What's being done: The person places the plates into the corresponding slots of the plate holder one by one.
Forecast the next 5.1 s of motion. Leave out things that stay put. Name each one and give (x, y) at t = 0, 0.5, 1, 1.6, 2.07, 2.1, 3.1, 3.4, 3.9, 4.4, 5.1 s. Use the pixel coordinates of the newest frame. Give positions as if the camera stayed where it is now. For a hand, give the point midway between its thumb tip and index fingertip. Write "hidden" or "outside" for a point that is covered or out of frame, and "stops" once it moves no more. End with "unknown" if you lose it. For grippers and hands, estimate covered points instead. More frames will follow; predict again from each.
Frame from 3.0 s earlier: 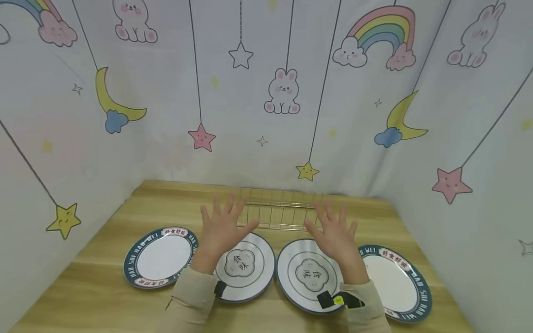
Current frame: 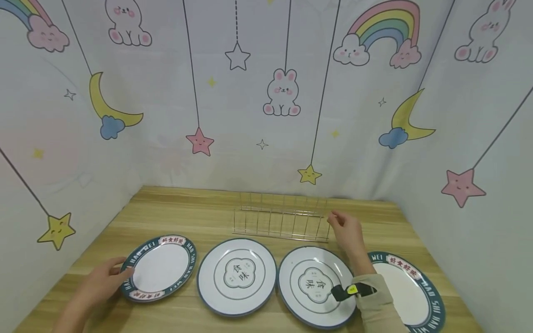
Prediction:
small white plate with teal lettered rim: (158, 268) (159, 267) (158, 265) (152, 251) (161, 224) (162, 223) (199, 195) (211, 194) (223, 196) (232, 195) (238, 205)
left hand: (131, 263) (132, 265) (130, 264) (121, 246) (129, 223) (130, 222) (175, 196) (188, 194) (205, 195) (218, 195) (228, 201)

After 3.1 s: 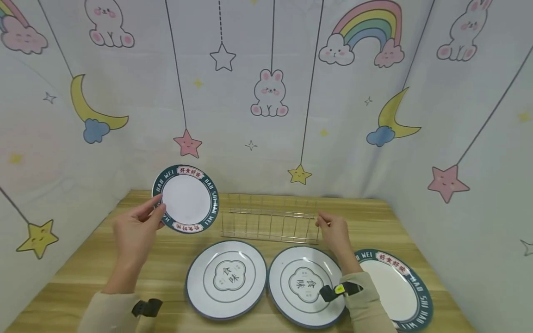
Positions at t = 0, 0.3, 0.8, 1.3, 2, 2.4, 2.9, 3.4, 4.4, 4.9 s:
small white plate with teal lettered rim: (185, 198) (198, 197) (211, 199) (220, 196) (227, 205) stops
left hand: (160, 200) (175, 198) (192, 198) (205, 198) (216, 203) (218, 206) (217, 211) (207, 218) (195, 239) (199, 251)

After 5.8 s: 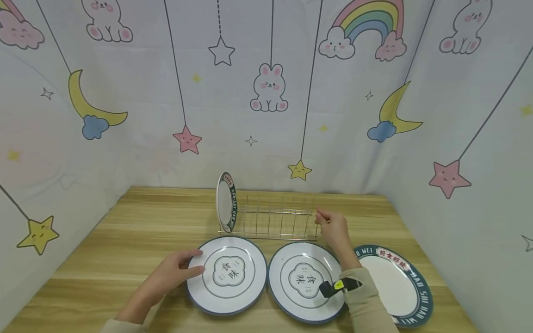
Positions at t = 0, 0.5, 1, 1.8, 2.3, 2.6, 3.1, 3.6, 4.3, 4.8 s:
white plate with flower emblem and thin blue rim: (227, 275) (226, 275) (221, 275) (211, 259) (208, 236) (210, 224) (216, 209) (218, 204) (223, 200) (229, 197)
left hand: (202, 258) (198, 257) (192, 248) (183, 233) (177, 212) (178, 200) (185, 185) (191, 183) (202, 185) (210, 185)

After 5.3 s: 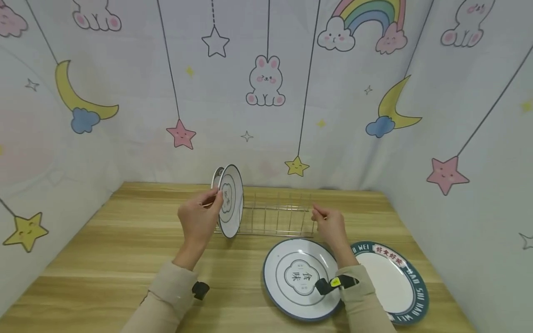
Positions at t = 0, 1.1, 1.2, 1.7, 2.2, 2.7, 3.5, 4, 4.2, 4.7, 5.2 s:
white plate with flower emblem and thin blue rim: (301, 278) (301, 278) (301, 278) (301, 278) (301, 278) (301, 278) (301, 278) (302, 278) (301, 278) (297, 278) (286, 273)
left hand: (216, 189) (222, 204) (224, 207) (245, 225) (255, 238) (260, 244) (269, 258) (272, 263) (272, 262) (267, 257) (258, 249)

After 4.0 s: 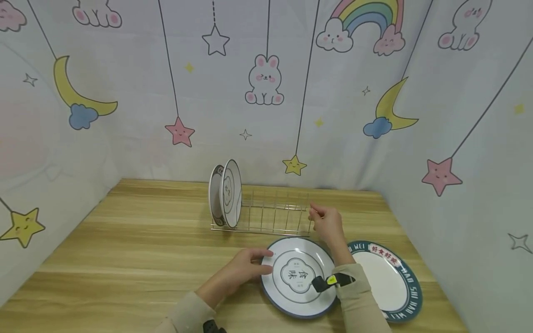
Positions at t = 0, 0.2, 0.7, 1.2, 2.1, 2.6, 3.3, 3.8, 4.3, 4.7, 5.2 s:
white plate with flower emblem and thin blue rim: (298, 277) (297, 276) (293, 276) (283, 272) (256, 247) (241, 223) (228, 202) (227, 194) (230, 192) (236, 192) (242, 189)
left hand: (269, 261) (268, 260) (264, 255) (255, 247) (229, 217) (211, 194) (200, 177) (202, 173) (209, 173) (219, 176) (231, 180)

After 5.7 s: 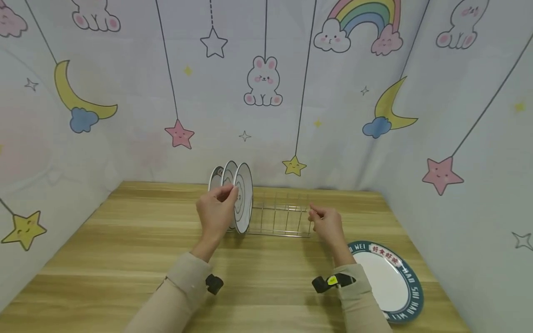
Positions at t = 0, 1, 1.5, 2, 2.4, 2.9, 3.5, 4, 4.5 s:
left hand: (233, 187) (233, 197) (218, 200) (196, 201) (197, 206) (198, 207) (201, 207) (207, 206) (207, 208)

